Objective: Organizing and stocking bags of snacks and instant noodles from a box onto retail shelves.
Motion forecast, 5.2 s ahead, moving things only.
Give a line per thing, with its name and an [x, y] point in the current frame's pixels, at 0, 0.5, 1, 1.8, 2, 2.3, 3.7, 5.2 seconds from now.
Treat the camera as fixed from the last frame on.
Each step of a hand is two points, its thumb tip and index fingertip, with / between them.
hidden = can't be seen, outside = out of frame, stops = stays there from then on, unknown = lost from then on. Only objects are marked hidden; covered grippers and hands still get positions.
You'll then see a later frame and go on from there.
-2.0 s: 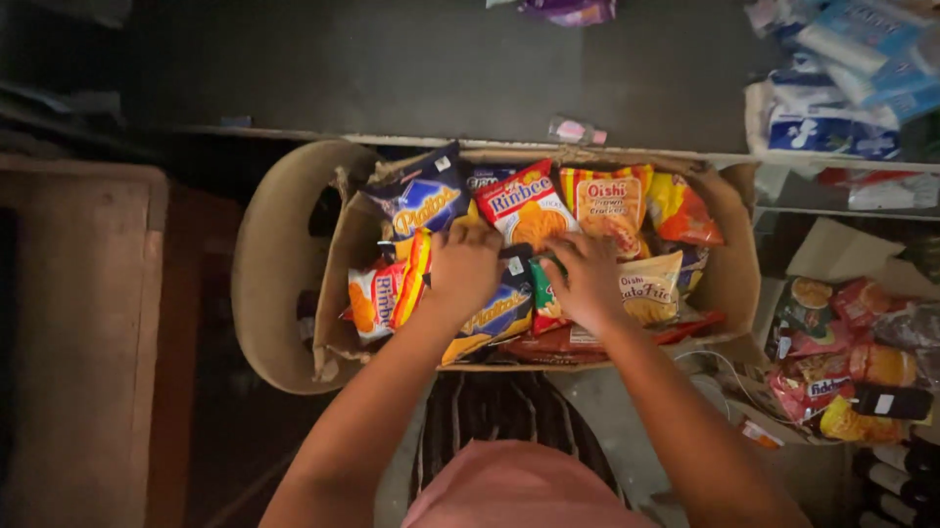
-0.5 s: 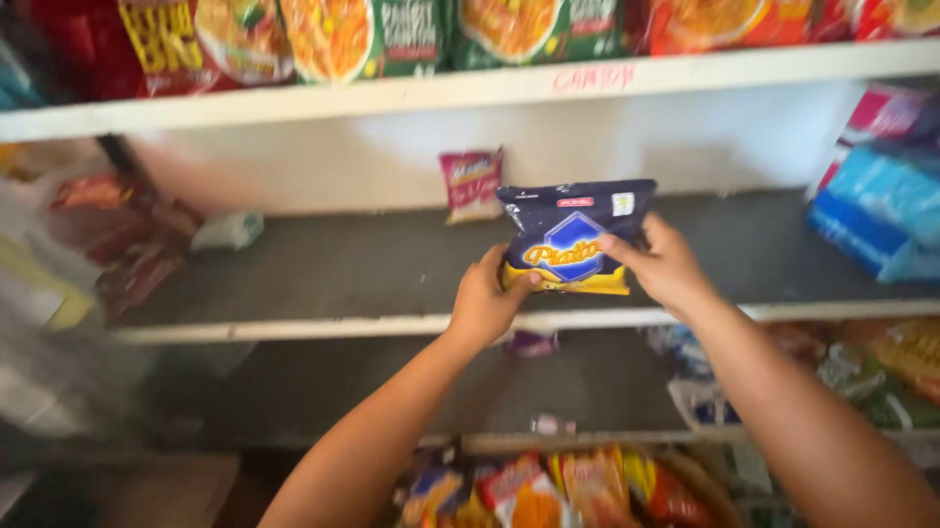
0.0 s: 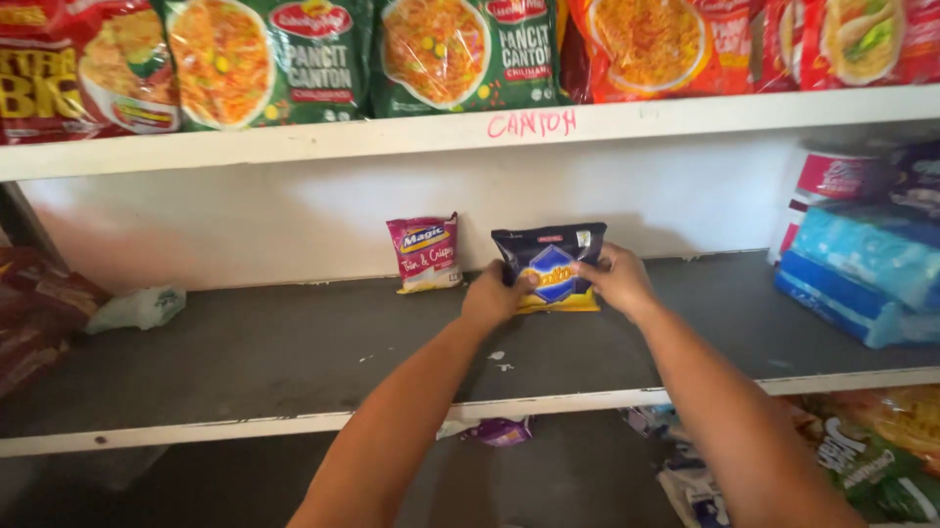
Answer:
dark blue Piattos chip bag: [549, 268] [550, 249] [554, 237] hidden hidden hidden [546, 280] [546, 280]
dark blue Piattos chip bag: hidden hidden hidden hidden outside outside [577, 486] [588, 297]
left hand: [536, 278]/[507, 276] [523, 258]/[504, 249] [506, 251]/[498, 234] outside outside outside [551, 523]/[503, 442] [546, 317]/[490, 288]
right hand: [573, 267]/[577, 260] [580, 263]/[584, 230] [599, 255]/[604, 208] outside outside outside outside/[609, 473] [646, 325]/[686, 287]

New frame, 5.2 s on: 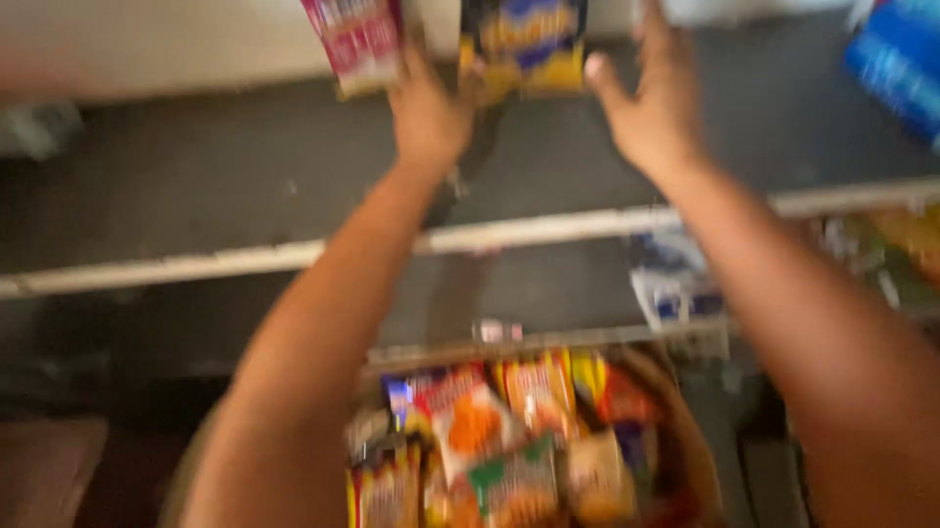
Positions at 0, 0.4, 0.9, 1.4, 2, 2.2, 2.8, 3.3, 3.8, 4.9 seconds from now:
dark blue Piattos chip bag: [526, 37] hidden hidden hidden [483, 24] stops
green Oishi Potato Fries bag: [514, 481] [514, 481] [499, 468] [483, 442] [379, 185] [359, 101] [360, 57] [362, 46] hidden hidden
left hand: [477, 70]/[406, 30] [474, 374]/[467, 346] [488, 481]/[482, 431] [449, 435]/[431, 390] [357, 229]/[322, 176] [342, 148]/[305, 101] [355, 99]/[329, 80] [323, 84]/[274, 36] [335, 288]/[339, 273] [444, 445]/[409, 393]
right hand: [590, 69]/[645, 10] [601, 346]/[613, 318] [516, 487]/[521, 432] [510, 452]/[518, 425] [437, 233]/[444, 185] [399, 140]/[407, 85] [403, 117]/[398, 60] [409, 114]/[407, 66] [432, 268]/[424, 252] [488, 446]/[511, 401]

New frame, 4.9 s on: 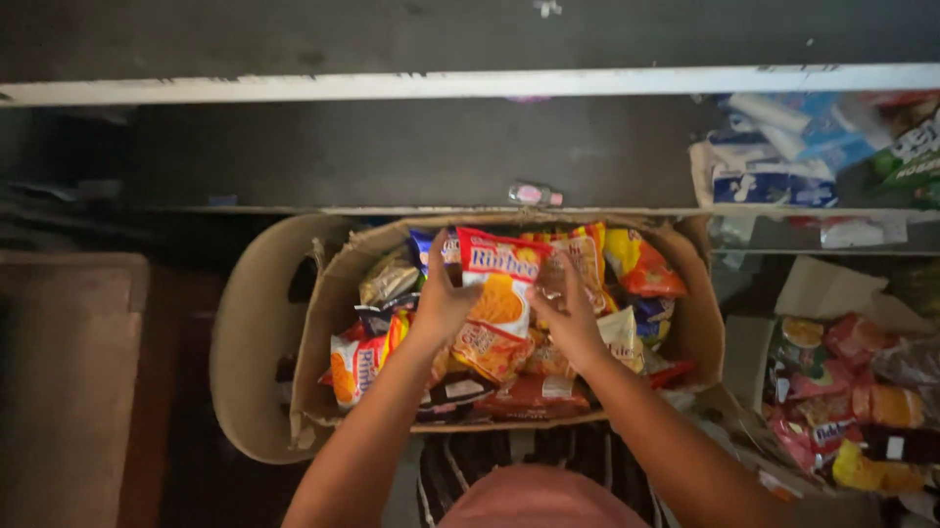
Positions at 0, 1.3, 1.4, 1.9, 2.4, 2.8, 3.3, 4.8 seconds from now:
red and white Rinbee bag: [499, 282] outside outside outside hidden hidden hidden outside
striped Oishi Prawn Crackers bag: [399, 345] [399, 345] [399, 345] [399, 345] [399, 345] [399, 345] [459, 361] outside
left hand: [481, 289]/[446, 234] outside outside outside [390, 57]/[383, 43] [432, 341]/[410, 305] [448, 353]/[422, 315] outside
right hand: [527, 294]/[555, 252] outside outside outside unknown

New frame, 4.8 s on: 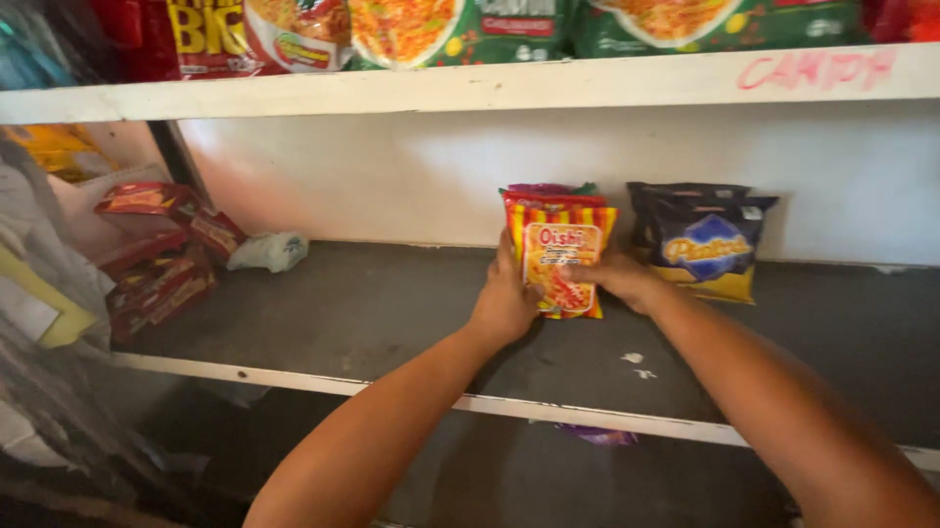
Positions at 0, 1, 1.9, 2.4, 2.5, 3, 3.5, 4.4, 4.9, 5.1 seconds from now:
green Oishi Potato Fries bag: [582, 189] [468, 170] hidden hidden hidden hidden hidden hidden hidden hidden
red and white Rinbee bag: [551, 199] [424, 182] [395, 218] [395, 218] [395, 218] [395, 218] [395, 218] [395, 218] hidden hidden
striped Oishi Prawn Crackers bag: [561, 260] [440, 238] [417, 244] hidden hidden hidden hidden [411, 255] stops
striped Oishi Prawn Crackers bag: outside outside outside outside outside outside outside [418, 307] [410, 302] [412, 299]
magenta Magic cracker bag: [536, 188] [447, 164] [437, 181] hidden hidden hidden hidden hidden hidden hidden
left hand: [536, 291]/[496, 229] [426, 270]/[401, 201] [398, 269]/[351, 209] [463, 471]/[463, 443] outside/[507, 527] outside outside [393, 322]/[378, 287] [392, 320]/[369, 294] [394, 326]/[380, 309]
right hand: [565, 271]/[560, 244] [441, 250]/[454, 204] [457, 267]/[524, 192] [551, 518]/[564, 461] outside/[577, 527] outside outside [445, 343]/[472, 298] [444, 362]/[435, 317] [443, 363]/[439, 315]

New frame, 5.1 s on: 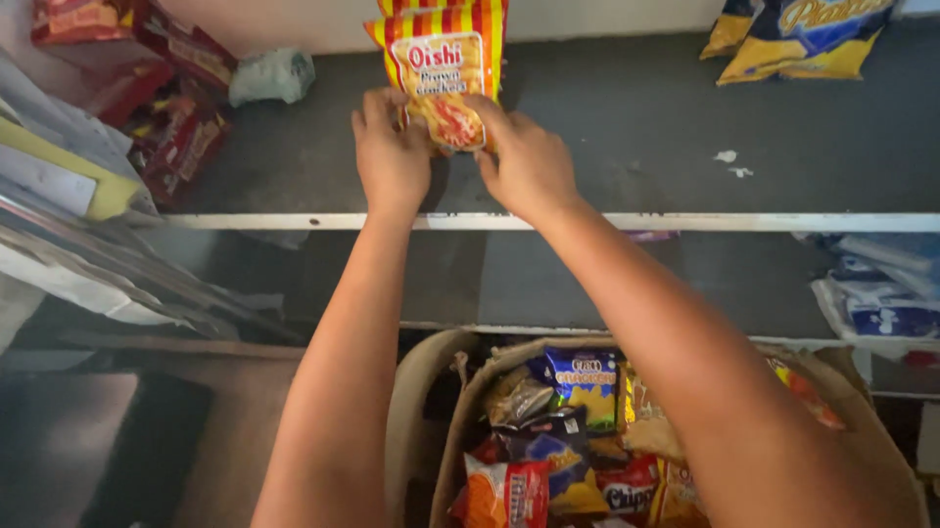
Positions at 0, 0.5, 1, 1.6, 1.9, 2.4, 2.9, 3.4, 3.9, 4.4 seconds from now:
striped Oishi Prawn Crackers bag: [441, 73] hidden hidden hidden [410, 89] stops
striped Oishi Prawn Crackers bag: [706, 386] [706, 386] [674, 398] [686, 386] [618, 335] [414, 146] [407, 113] [390, 104] stops
left hand: [416, 121]/[397, 101] [428, 171]/[393, 152] [644, 419]/[625, 397] [664, 407]/[645, 379] [576, 348]/[547, 310] [382, 152]/[370, 135] [379, 127]/[361, 107] [365, 184]/[304, 170] [605, 411]/[587, 384] [601, 414]/[573, 381]
right hand: [480, 156]/[471, 96] [614, 235]/[620, 206] [704, 413]/[717, 384] [692, 407]/[699, 378] [624, 352]/[631, 322] [444, 165]/[462, 130] [436, 148]/[478, 88] [567, 214]/[611, 172] [659, 411]/[665, 388] [638, 426]/[648, 397]

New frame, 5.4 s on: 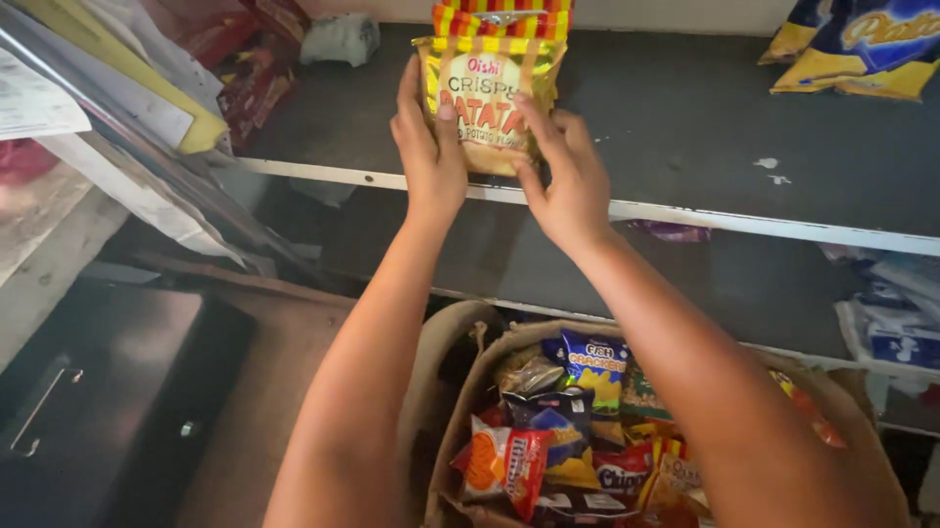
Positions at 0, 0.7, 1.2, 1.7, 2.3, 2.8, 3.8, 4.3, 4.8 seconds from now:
gold Oishi Crispy Patata bag: [486, 106] [474, 122] hidden hidden [478, 119] stops
red and white Rinbee bag: [505, 463] [505, 463] [505, 463] [505, 453] [685, 351] [814, 176] outside outside outside
left hand: [444, 102]/[413, 63] [434, 127]/[387, 94] [534, 350]/[539, 327] [496, 446]/[501, 429] [657, 349]/[620, 300] [714, 201]/[698, 144] [629, 71]/[627, 4] [622, 71]/[595, 2] [652, 53]/[639, 15]
right hand: [515, 161]/[521, 100] [522, 165]/[561, 103] [596, 329]/[595, 306] [568, 440]/[561, 418] [663, 367]/[678, 330] [795, 193]/[779, 168] [656, 6]/outside outside [674, 14]/outside

